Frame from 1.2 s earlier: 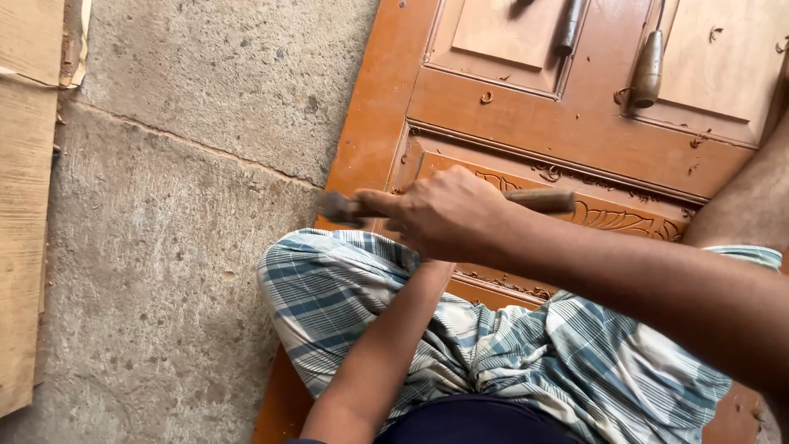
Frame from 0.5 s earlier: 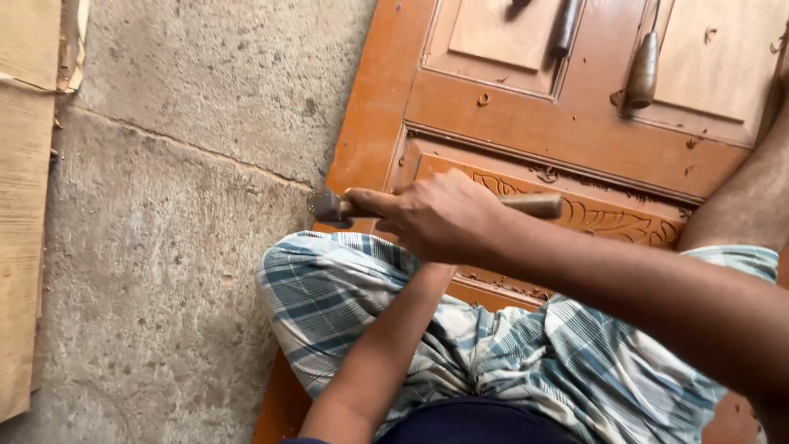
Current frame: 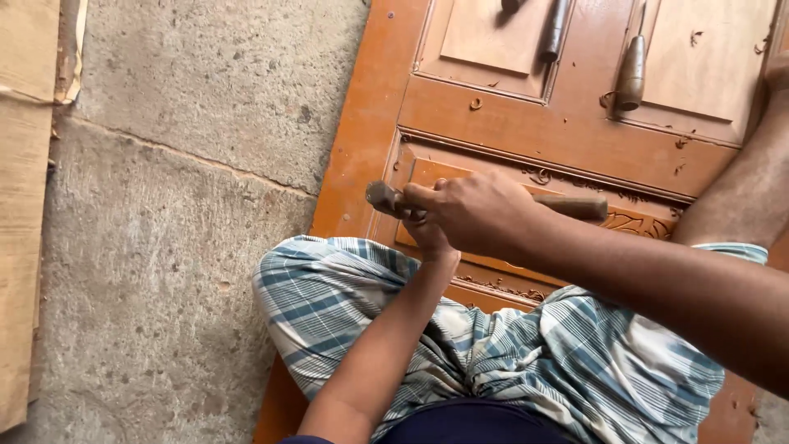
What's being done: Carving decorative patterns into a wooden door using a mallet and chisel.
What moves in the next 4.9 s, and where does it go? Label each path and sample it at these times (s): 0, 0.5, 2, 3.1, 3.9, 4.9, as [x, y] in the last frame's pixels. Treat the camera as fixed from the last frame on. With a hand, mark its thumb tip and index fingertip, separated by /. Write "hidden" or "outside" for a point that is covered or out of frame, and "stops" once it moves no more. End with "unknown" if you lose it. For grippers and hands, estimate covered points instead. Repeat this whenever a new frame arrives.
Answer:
metal hammer with wooden handle: [471, 202] [432, 198] [475, 200] [464, 182] [480, 185] [496, 182]
wood-handled carving chisel: [422, 218] hidden [430, 215] hidden [442, 204] [450, 196]
left hand: [428, 198]/[427, 188] [456, 196]/[455, 189] [453, 199]/[440, 189] [457, 186]/[449, 180] [459, 186]/[448, 178] [469, 191]/[461, 180]
right hand: [432, 214]/[412, 198] [391, 215]/[378, 180] [428, 206]/[418, 189] [424, 192]/[419, 175] [433, 189]/[420, 151] [457, 179]/[437, 155]

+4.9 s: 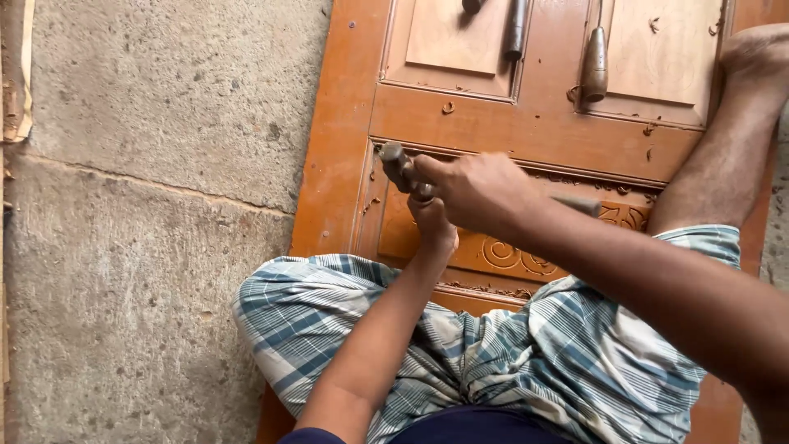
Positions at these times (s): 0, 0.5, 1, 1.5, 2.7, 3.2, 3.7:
metal hammer with wooden handle: [475, 186] [458, 171] [484, 187] [458, 156] [503, 174] [516, 184] [514, 173]
wood-handled carving chisel: [430, 201] [434, 202] [439, 202] [456, 206] [471, 211] [476, 207] [486, 211]
left hand: [448, 194]/[440, 184] [453, 183]/[448, 185] [452, 184]/[450, 179] [449, 179]/[452, 180] [474, 180]/[472, 174] [477, 178]/[479, 168] [483, 181]/[485, 175]
right hand: [435, 186]/[413, 163] [431, 180]/[407, 140] [445, 194]/[423, 162] [441, 165]/[427, 123] [462, 172]/[445, 141] [473, 168]/[463, 141] [482, 172]/[480, 135]

